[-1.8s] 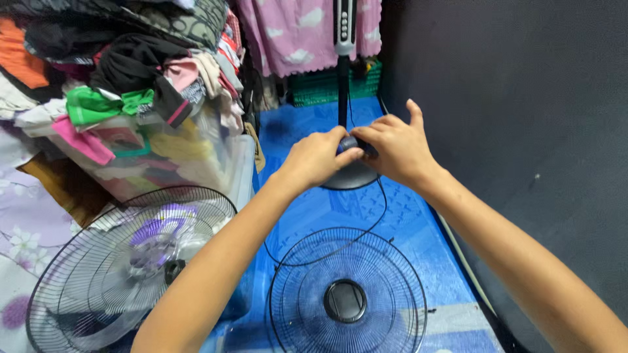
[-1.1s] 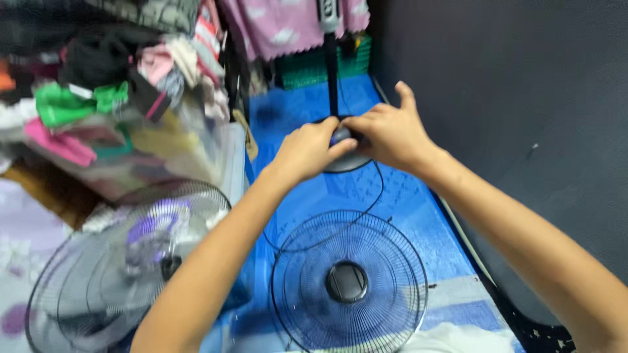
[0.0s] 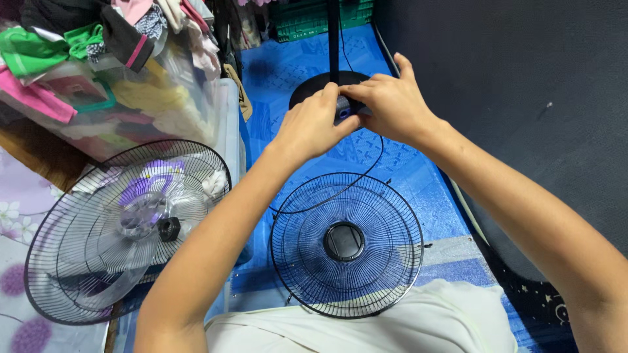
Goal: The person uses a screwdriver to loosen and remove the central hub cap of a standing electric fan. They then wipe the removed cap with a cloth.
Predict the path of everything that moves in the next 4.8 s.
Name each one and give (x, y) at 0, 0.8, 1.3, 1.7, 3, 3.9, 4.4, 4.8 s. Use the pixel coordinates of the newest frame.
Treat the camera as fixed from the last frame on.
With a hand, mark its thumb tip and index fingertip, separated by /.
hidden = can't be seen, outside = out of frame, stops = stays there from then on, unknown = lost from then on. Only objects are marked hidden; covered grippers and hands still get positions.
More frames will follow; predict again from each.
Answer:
blue and black screwdriver: (342, 109) (339, 162) (347, 180) (350, 196) (342, 201) (353, 214) (360, 226) (362, 215)
left hand: (355, 122)/(333, 97) (344, 172)/(336, 153) (350, 189)/(347, 170) (351, 203)/(347, 187) (346, 207)/(343, 193) (350, 209)/(351, 201) (370, 200)/(355, 206) (370, 205)/(364, 191)
right hand: (356, 119)/(340, 89) (339, 175)/(337, 159) (346, 192)/(348, 180) (350, 209)/(348, 193) (359, 260)/(356, 233) (359, 258)/(357, 233) (354, 239)/(362, 220) (353, 216)/(354, 206)

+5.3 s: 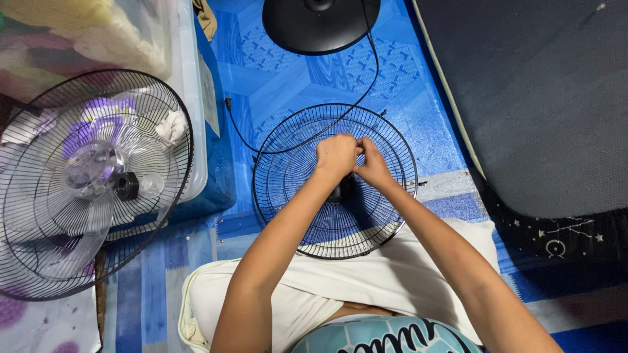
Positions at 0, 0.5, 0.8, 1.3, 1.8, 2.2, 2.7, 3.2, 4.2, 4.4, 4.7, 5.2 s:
blue and black screwdriver: hidden hidden hidden (355, 156) (353, 156) (351, 156) (349, 157) (349, 157) (348, 158) (344, 155) (348, 168) (341, 165)
left hand: (360, 151)/(348, 149) (353, 158)/(357, 142) (351, 149)/(346, 119) (357, 142)/(349, 134) (346, 153)/(353, 143) (362, 149)/(342, 147) (346, 161)/(356, 145) (353, 140)/(336, 143) (349, 164)/(357, 151) (353, 157)/(336, 152) (349, 172)/(358, 154) (349, 154)/(332, 152)
right hand: (348, 165)/(356, 148) (347, 167)/(351, 139) (344, 166)/(354, 139) (345, 165)/(355, 149) (342, 165)/(348, 135) (346, 164)/(355, 146) (351, 161)/(353, 133) (343, 159)/(350, 146) (342, 173)/(356, 129) (334, 175)/(349, 146) (344, 171)/(341, 155) (340, 170)/(346, 154)

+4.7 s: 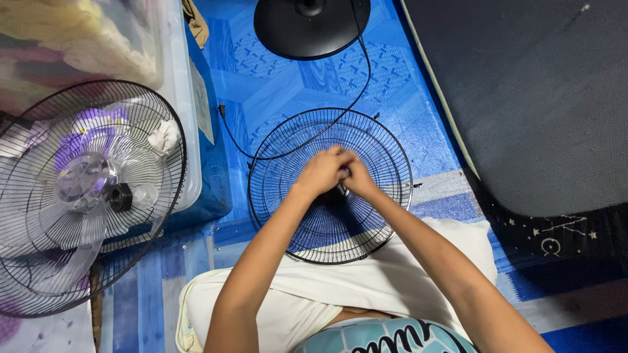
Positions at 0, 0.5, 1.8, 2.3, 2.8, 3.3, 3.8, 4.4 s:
blue and black screwdriver: (344, 172) (337, 168) (344, 161) (343, 157) (343, 161) stops
left hand: (345, 175)/(353, 158) (344, 157)/(327, 155) (348, 173)/(346, 149) (346, 176)/(347, 141) (347, 176)/(349, 150) (345, 175)/(350, 145) (346, 174)/(349, 150) (340, 173)/(343, 152)
right hand: (340, 174)/(337, 159) (336, 173)/(342, 157) (342, 172)/(340, 152) (341, 166)/(347, 146) stops

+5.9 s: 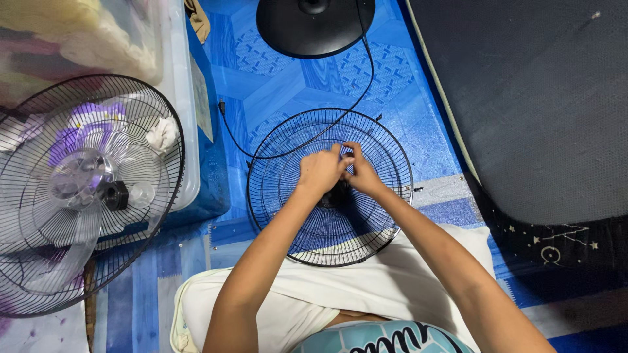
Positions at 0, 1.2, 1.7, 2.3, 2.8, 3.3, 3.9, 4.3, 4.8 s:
blue and black screwdriver: (342, 163) (344, 165) (325, 173) (307, 186) (308, 200) (306, 201) (306, 203) (308, 203) (310, 190)
left hand: (351, 162)/(336, 152) (348, 166)/(335, 154) (331, 167)/(315, 166) (289, 177)/(290, 187) (280, 200)/(286, 212) (278, 202)/(283, 213) (278, 202)/(282, 213) (279, 203)/(283, 214) (286, 206)/(284, 192)
right hand: (344, 175)/(345, 148) (339, 179)/(343, 148) (364, 178)/(364, 153) (359, 194)/(364, 182) (360, 184)/(357, 178) (358, 183)/(356, 182) (358, 180)/(356, 184) (358, 180)/(356, 182) (369, 157)/(366, 161)

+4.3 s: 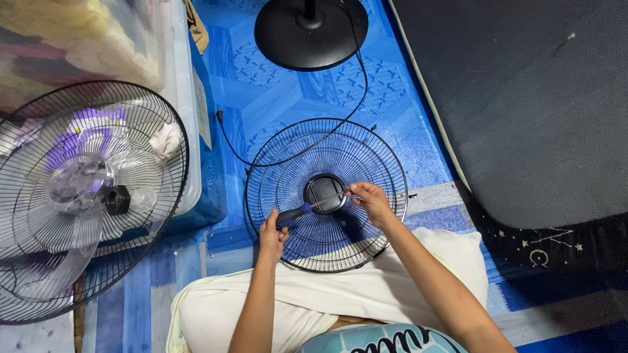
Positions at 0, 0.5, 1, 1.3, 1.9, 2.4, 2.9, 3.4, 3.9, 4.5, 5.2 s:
blue and black screwdriver: (304, 209) (307, 196) (307, 197) (306, 198) (306, 197) (306, 199) (314, 200) (320, 198) (316, 200) (307, 203) (309, 206)
left hand: (275, 210)/(279, 221) (284, 211)/(282, 198) (283, 213)/(283, 201) (280, 213)/(280, 200) (279, 211)/(281, 201) (278, 209)/(280, 201) (305, 202)/(298, 195) (313, 199)/(306, 192) (306, 202)/(299, 196) (298, 204)/(290, 199) (300, 207)/(292, 202)
right hand: (354, 187)/(352, 189) (366, 164)/(362, 168) (364, 167)/(361, 171) (361, 169)/(360, 172) (363, 171)/(357, 170) (377, 187)/(371, 185) (370, 208)/(367, 199) (361, 202)/(360, 195) (365, 195)/(361, 192) (356, 196)/(357, 196) (359, 203)/(356, 195)

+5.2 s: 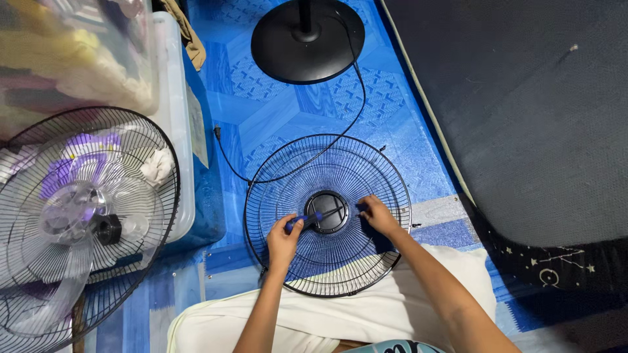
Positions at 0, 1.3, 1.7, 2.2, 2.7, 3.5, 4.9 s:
blue and black screwdriver: (311, 220) (322, 212) (325, 211) (324, 211) (300, 203) (295, 197) (312, 190)
left hand: (301, 221)/(294, 215) (328, 210)/(318, 202) (327, 211)/(318, 204) (326, 215)/(319, 199) (309, 206)/(296, 193) (300, 199)/(288, 187) (312, 184)/(319, 181)
right hand: (363, 214)/(360, 205) (411, 191)/(412, 189) (411, 192)/(412, 186) (416, 185)/(415, 179) (350, 208)/(346, 196) (340, 247)/(331, 219) (339, 248)/(331, 221)

